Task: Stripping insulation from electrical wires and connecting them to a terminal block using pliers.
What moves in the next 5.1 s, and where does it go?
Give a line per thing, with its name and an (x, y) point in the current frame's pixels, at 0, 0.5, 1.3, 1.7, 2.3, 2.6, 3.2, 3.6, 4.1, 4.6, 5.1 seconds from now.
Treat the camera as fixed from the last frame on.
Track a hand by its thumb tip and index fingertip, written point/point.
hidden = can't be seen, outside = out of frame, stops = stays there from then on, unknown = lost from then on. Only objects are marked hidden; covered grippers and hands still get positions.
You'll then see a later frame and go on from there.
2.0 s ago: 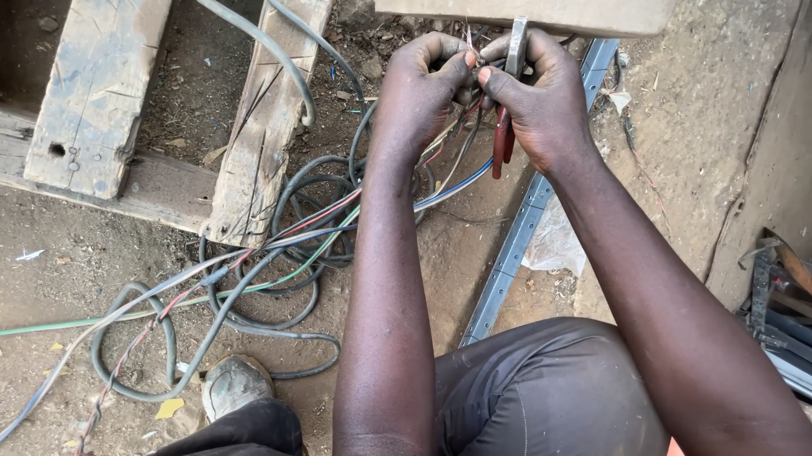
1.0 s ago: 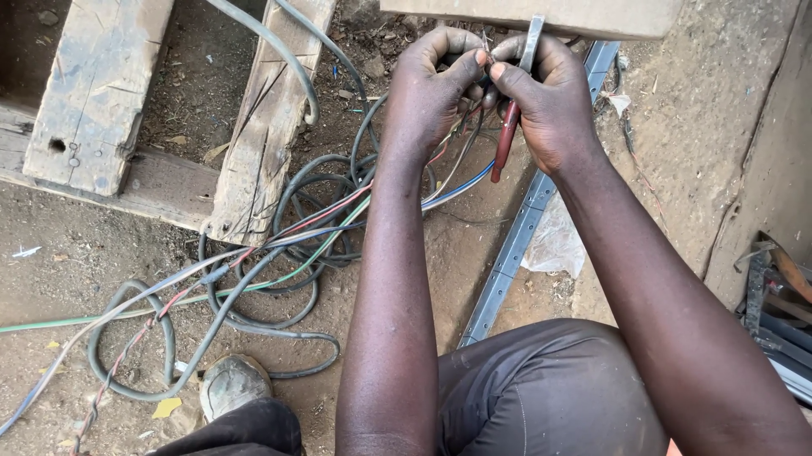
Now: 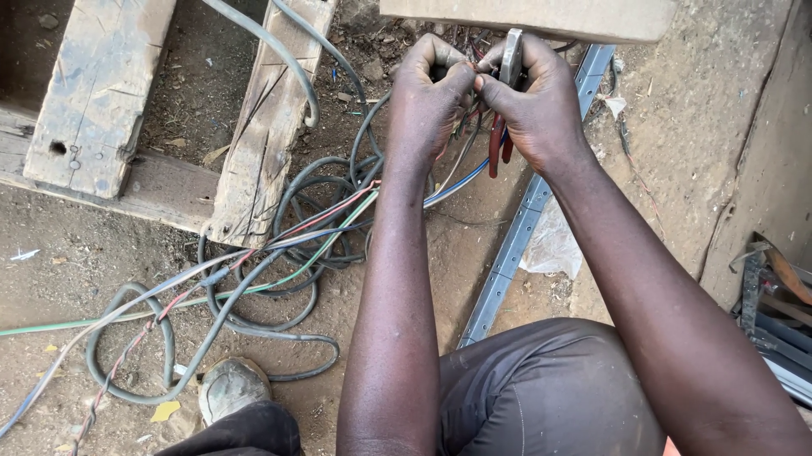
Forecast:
left hand: (468, 71)/(464, 72) (476, 60)/(477, 56) (463, 73)/(471, 37) (477, 73)/(483, 56) (478, 51)/(476, 55) (478, 64)/(471, 48) (485, 65)/(488, 55) (484, 66)/(476, 65) (466, 48)/(466, 53) (476, 46)/(474, 52) (460, 57)/(479, 39)
right hand: (474, 78)/(485, 66) (473, 69)/(484, 70) (482, 75)/(490, 66) (485, 68)/(496, 66) (483, 67)/(491, 61) (486, 62)/(494, 61) (481, 63)/(495, 66) (484, 67)/(490, 66) (485, 69)/(495, 64) (472, 76)/(483, 67) (475, 72)/(484, 65)

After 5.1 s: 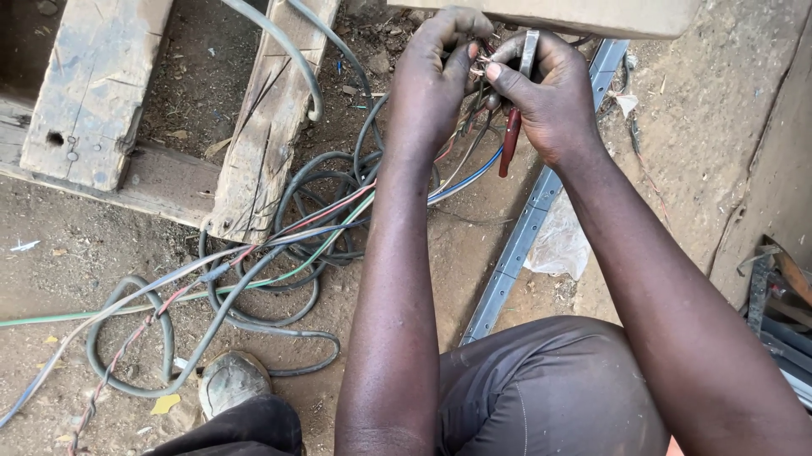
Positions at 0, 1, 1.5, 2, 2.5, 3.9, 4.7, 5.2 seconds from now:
red-handled pliers: (518, 103) (514, 82) (521, 100) (524, 101) (524, 102) (521, 106) (501, 98) (521, 104)
left hand: (469, 51)/(490, 33) (464, 66)/(463, 82) (477, 77)/(483, 48) (477, 74)/(470, 83) (483, 65)/(490, 63) (493, 40)/(468, 64) (458, 77)/(460, 78) (466, 34)/(464, 47)
right hand: (485, 67)/(494, 60) (480, 80)/(485, 76) (489, 71)/(495, 64) (491, 66)/(497, 60) (489, 68)/(496, 62) (490, 63)/(499, 59) (478, 62)/(483, 58) (506, 54)/(495, 55)

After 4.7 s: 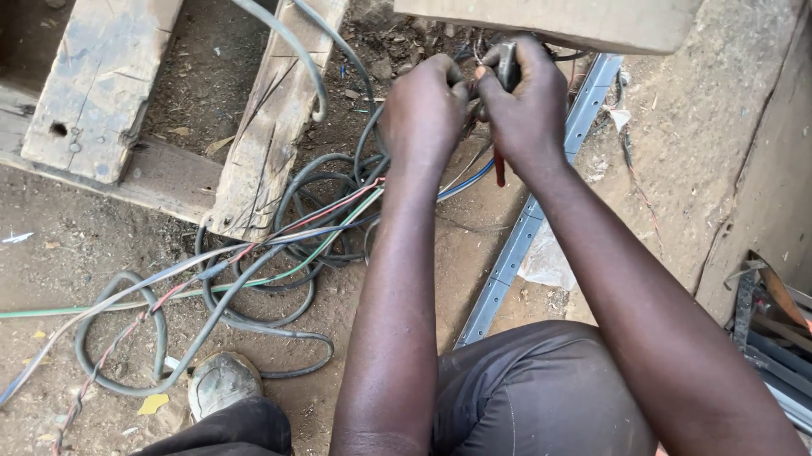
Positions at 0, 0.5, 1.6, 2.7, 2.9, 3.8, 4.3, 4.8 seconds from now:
red-handled pliers: (502, 108) (522, 114) (536, 80) (501, 82) (497, 78) (506, 81) (518, 116) (527, 119)
bundle of multicolored wires: (463, 155) (466, 136) (463, 137) (452, 144) (454, 143) (453, 146) (453, 147) (463, 145)
left hand: (461, 86)/(463, 87) (471, 44)/(469, 56) (456, 25)/(450, 39) (475, 45)/(483, 47) (473, 44)/(476, 51) (466, 44)/(471, 47) (470, 44)/(462, 64) (469, 44)/(466, 58)
right hand: (481, 72)/(487, 68) (509, 65)/(498, 66) (495, 61)/(509, 51) (481, 70)/(500, 61) (480, 72)/(496, 63) (481, 70)/(484, 53) (489, 78)/(489, 60) (507, 73)/(500, 62)

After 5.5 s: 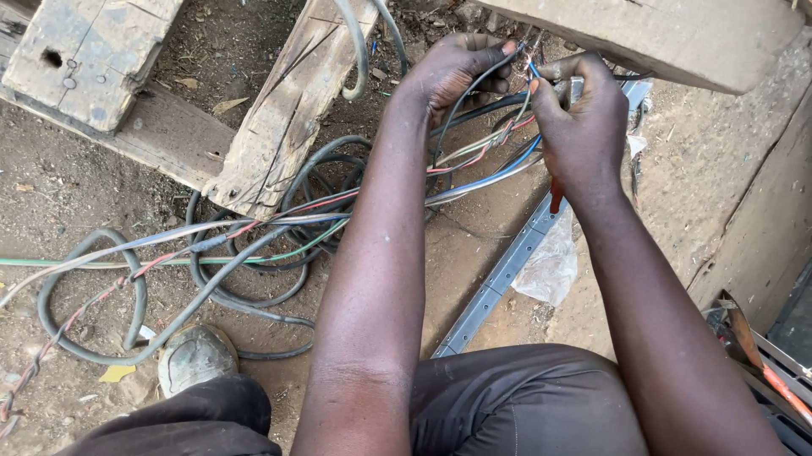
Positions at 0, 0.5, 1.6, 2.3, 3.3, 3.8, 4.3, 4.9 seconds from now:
red-handled pliers: (566, 139) (562, 129) hidden hidden hidden (539, 171) (591, 186) (573, 209)
left hand: (518, 44)/(509, 59) (515, 58)/(514, 59) (509, 36)/(514, 34) (507, 54)/(506, 50) (514, 26)/(511, 65) (512, 53)/(512, 51) (508, 32)/(498, 30) (515, 34)/(497, 68)
right hand: (539, 84)/(543, 81) (537, 81)/(541, 79) (523, 74)/(532, 65) (523, 66)/(534, 68) (522, 70)/(534, 66) (525, 78)/(539, 62) (570, 101)/(572, 104) (536, 165)/(534, 149)

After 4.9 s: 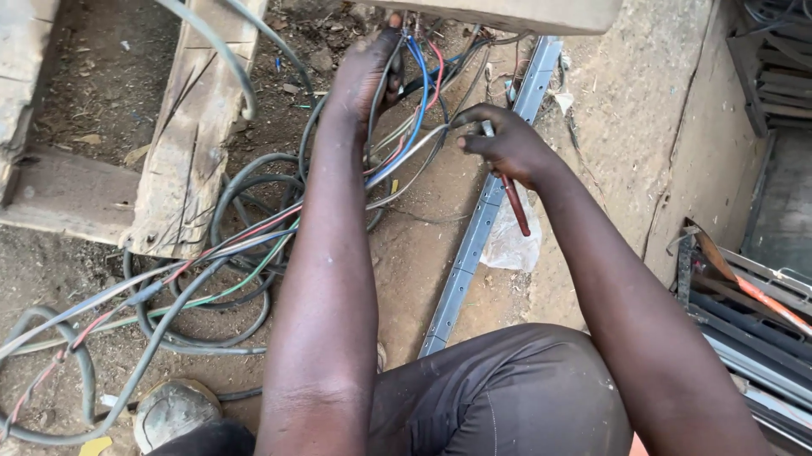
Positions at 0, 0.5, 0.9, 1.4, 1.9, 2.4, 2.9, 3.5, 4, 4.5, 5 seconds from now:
red-handled pliers: (505, 175) (529, 171) (547, 155) (548, 147) (546, 143) (519, 143) (473, 129) (470, 131) (469, 131) (436, 77) (460, 131)
bundle of multicolored wires: (405, 136) (404, 133) (402, 126) (400, 127) (406, 125) (393, 132) (385, 136) (396, 130) (389, 126) (407, 136) (381, 132)
left hand: (400, 21)/(394, 57) (398, 15)/(390, 49) (393, 24)/(404, 57) (424, 20)/(410, 57) (414, 40)/(416, 45) (404, 35)/(411, 36) (401, 54)/(406, 44) (387, 58)/(379, 28) (396, 43)/(399, 33) (413, 27)/(411, 31) (404, 37)/(399, 19)
right hand: (460, 141)/(455, 127) (486, 137)/(488, 133) (527, 110)/(527, 94) (537, 91)/(541, 85) (530, 86)/(535, 79) (486, 80)/(480, 79) (393, 45)/(424, 96) (412, 66)/(419, 79) (414, 69)/(419, 84) (418, 68)/(417, 76) (407, 71)/(415, 85)

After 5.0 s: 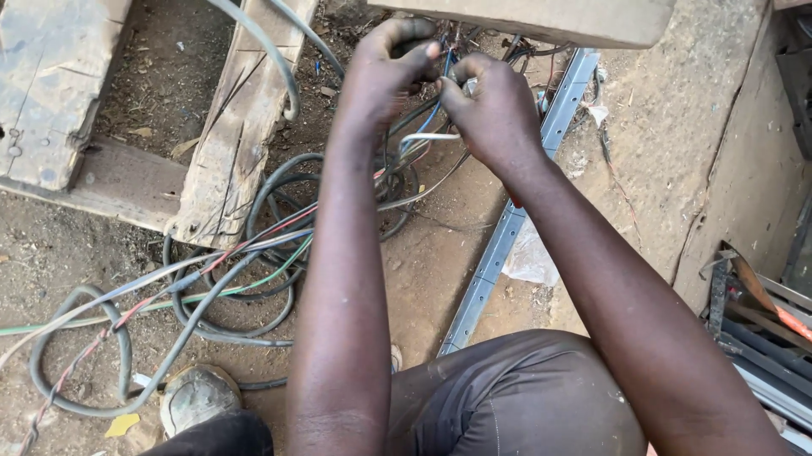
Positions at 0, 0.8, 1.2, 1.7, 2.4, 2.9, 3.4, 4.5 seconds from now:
red-handled pliers: (492, 144) (499, 149) (563, 150) (566, 145) (550, 137) (549, 138) (540, 136) (549, 142)
bundle of multicolored wires: (414, 142) (439, 146) (380, 178) (403, 149) (413, 150) (418, 150) (419, 146) (431, 149)
left hand: (442, 51)/(439, 33) (456, 39)/(445, 64) (519, 56)/(475, 58) (486, 73)/(504, 86) (527, 73)/(545, 44) (520, 69)/(551, 46) (532, 80)/(554, 66) (529, 65)/(536, 67)
right hand: (443, 84)/(450, 98) (455, 90)/(458, 97) (560, 80)/(564, 82) (566, 69)/(566, 64) (545, 69)/(555, 55) (550, 68)/(563, 50) (553, 63)/(565, 53) (549, 62)/(552, 62)

